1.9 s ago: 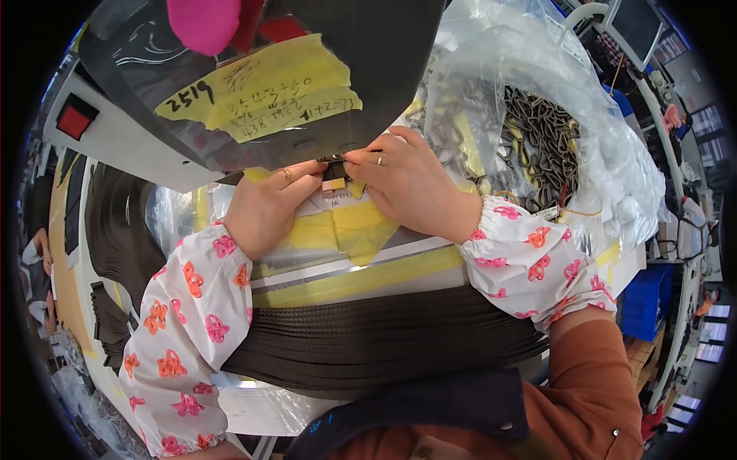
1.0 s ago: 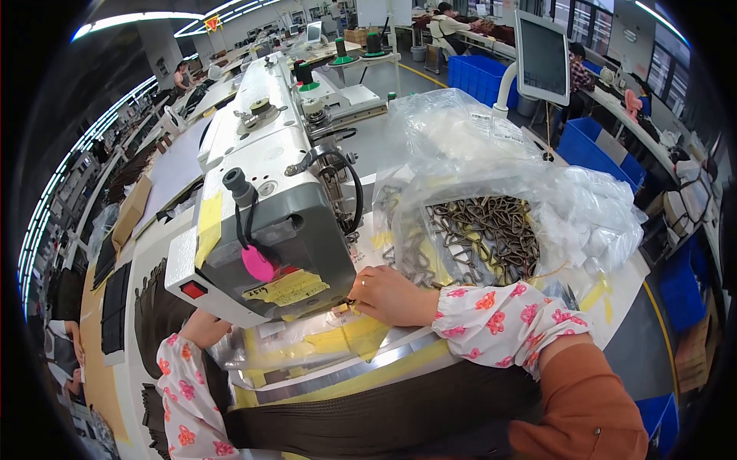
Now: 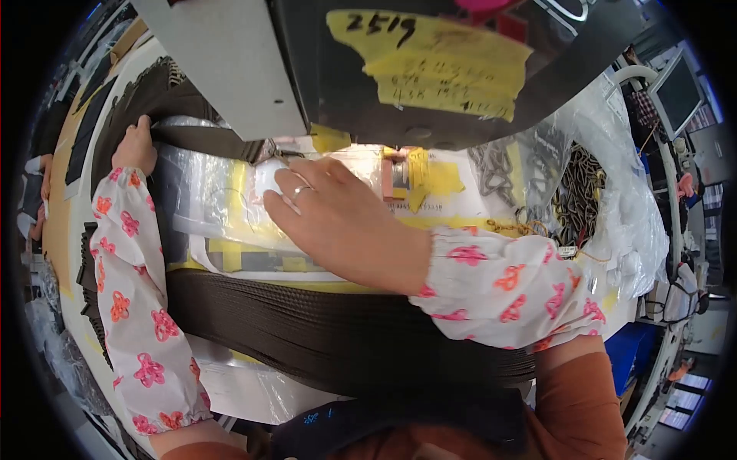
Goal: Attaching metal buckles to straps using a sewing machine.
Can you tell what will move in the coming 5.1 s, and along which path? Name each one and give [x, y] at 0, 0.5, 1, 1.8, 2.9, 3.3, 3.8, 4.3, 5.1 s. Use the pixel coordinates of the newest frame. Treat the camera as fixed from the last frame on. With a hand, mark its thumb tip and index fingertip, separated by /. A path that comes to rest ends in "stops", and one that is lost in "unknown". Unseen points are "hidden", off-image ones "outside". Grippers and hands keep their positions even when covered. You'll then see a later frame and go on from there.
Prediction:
dark webbing strap with attached snap hook: [201, 140] [217, 124] stops
dark webbing strap: hidden [350, 293] [277, 193] [235, 183] [233, 184] [251, 172] [242, 189] [246, 192] [251, 185]
metal snap hook buckle: hidden hidden hidden hidden [417, 214] [433, 243] [439, 242] [431, 224] [442, 236]
left hand: [141, 143]/[144, 124] [316, 293]/[313, 285] [385, 301]/[414, 231] [396, 239]/[396, 227] [397, 210]/[393, 201] [419, 213]/[418, 193] [399, 208]/[413, 181] [416, 198]/[413, 187] [422, 183]/[424, 168]
right hand: [300, 219]/[289, 199] [391, 310]/[394, 286] [381, 288]/[386, 274] [529, 158]/[541, 154] [412, 229]/[422, 215] [418, 199]/[409, 209] [429, 189]/[415, 221] [430, 189]/[425, 213] [433, 177]/[424, 196]

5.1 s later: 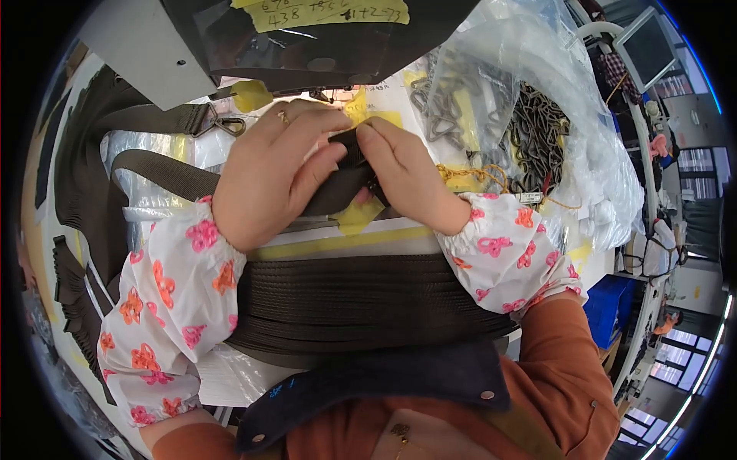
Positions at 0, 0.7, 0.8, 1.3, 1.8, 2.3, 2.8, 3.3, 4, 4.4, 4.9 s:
dark webbing strap: [173, 175] [208, 127] [214, 126] [232, 129] [202, 119] [196, 115] [184, 118] [195, 117] [185, 114] [178, 113] [172, 114]
metal snap hook buckle: [378, 192] [365, 126] [381, 140] [385, 121] hidden hidden hidden hidden hidden hidden hidden
left hand: [338, 138]/[338, 122] [313, 155]/[320, 136] [304, 161]/[310, 143] [310, 165]/[328, 130] [312, 163]/[330, 135] [285, 155]/[313, 126] [296, 152]/[322, 132] [295, 144]/[316, 127] [289, 132]/[310, 119] [285, 118]/[307, 105] [289, 119]/[311, 105]
right hand: [358, 132]/[353, 153] [377, 110]/[361, 119] [349, 150]/[365, 111] [360, 139]/[356, 102] [350, 149]/[348, 136] [352, 154]/[347, 138] [360, 149]/[346, 130] [358, 146]/[352, 141] [364, 137]/[348, 123] [370, 122]/[345, 106] [366, 122]/[343, 103]

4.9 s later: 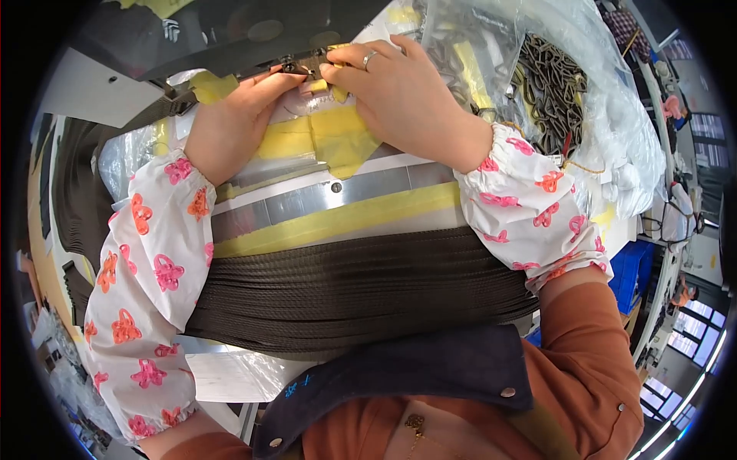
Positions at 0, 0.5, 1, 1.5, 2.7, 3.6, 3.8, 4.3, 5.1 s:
dark webbing strap: [150, 116] [161, 116] [158, 124] hidden [138, 151] [131, 144] [131, 144] hidden hidden
metal snap hook buckle: hidden hidden hidden hidden [155, 184] [183, 88] stops
dark webbing strap: hidden hidden hidden hidden hidden [348, 255] [333, 237] [289, 212] [171, 178]
left hand: [276, 97]/[297, 79] [288, 130]/[294, 116] [282, 120]/[296, 106] [263, 104]/[286, 84] [89, 157]/[86, 147] [292, 256]/[284, 249] [275, 237]/[268, 233] [164, 128]/[158, 119] [312, 184]/[301, 177]
right hand: [360, 88]/[332, 71] [360, 117]/[340, 101] [364, 113]/[337, 95] [356, 94]/[333, 84] [203, 188]/[203, 179] [413, 265]/[418, 238] [392, 263]/[412, 226] [410, 221]/[415, 207] [521, 57]/[521, 55]

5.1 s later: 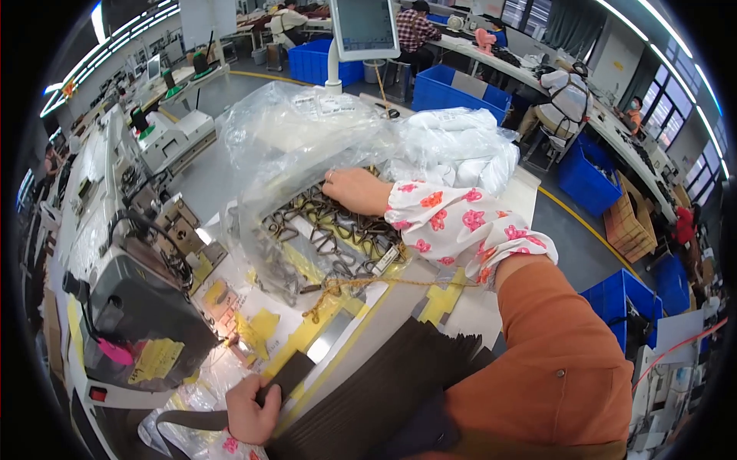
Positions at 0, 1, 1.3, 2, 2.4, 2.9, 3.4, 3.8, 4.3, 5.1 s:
dark webbing strap: [201, 420] [190, 410] [193, 410] [195, 409] [203, 416] [199, 413] [198, 412] [194, 404] [189, 381] [200, 379]
metal snap hook buckle: hidden [276, 335] [271, 350] [295, 363] [297, 365] [276, 365] [273, 366] [301, 348] [289, 346] [265, 312]
left hand: [275, 388]/[268, 388] [259, 366]/[256, 370] [262, 363]/[256, 362] [251, 360]/[249, 351] [265, 369]/[249, 342] [251, 359]/[256, 370] [254, 360]/[251, 366] [283, 390]/[275, 375] [240, 361]/[240, 345] [255, 365]/[249, 342]
right hand: [334, 195]/[334, 192] [273, 336]/[263, 323] [263, 358]/[262, 343] [260, 348]/[273, 365] [251, 341]/[271, 360] [253, 349]/[271, 350] [254, 352]/[266, 350] [250, 320]/[258, 337] [251, 329]/[257, 347] [265, 335]/[249, 314]

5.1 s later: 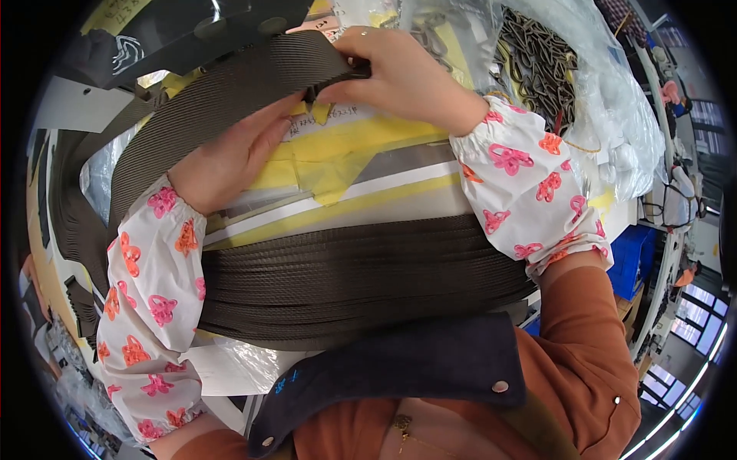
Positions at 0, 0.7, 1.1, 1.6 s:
dark webbing strap: [190, 116] [159, 112] [149, 130] [154, 113]
left hand: [282, 130]/[294, 98] [276, 139]/[281, 115] [250, 143]/[268, 101] [256, 135]/[284, 103]
right hand: [330, 97]/[328, 60] [320, 111]/[294, 87] [322, 121]/[302, 97] [336, 115]/[309, 94]

